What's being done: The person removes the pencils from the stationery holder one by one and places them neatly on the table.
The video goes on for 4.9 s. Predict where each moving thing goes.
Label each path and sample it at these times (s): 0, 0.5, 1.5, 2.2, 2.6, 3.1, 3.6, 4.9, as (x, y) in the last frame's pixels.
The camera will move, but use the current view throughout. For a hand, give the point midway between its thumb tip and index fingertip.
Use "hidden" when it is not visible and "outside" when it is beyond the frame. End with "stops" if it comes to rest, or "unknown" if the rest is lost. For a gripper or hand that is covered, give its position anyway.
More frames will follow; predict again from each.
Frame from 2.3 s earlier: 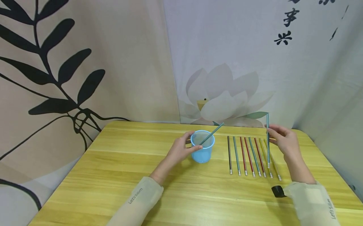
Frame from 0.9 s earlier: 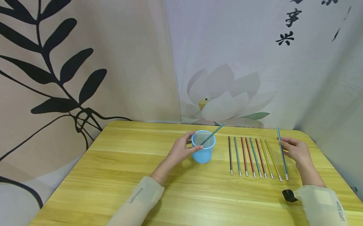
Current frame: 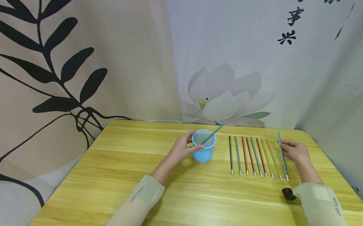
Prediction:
right hand: (277, 143) (276, 146) (274, 149) (274, 147) (270, 143) (262, 140) (253, 136) (226, 134)

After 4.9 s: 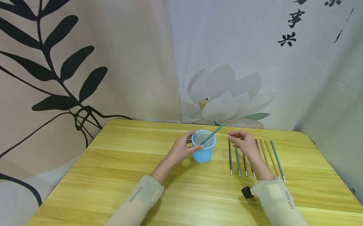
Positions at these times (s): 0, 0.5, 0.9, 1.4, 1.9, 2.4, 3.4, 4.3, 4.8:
teal pencil: (210, 136) (210, 136) (210, 136) (210, 136) (216, 130) (227, 122) (249, 120) (265, 129) (273, 134)
right hand: (226, 134) (216, 133) (213, 133) (212, 132) (219, 125) (231, 117) (251, 115) (264, 120) (271, 124)

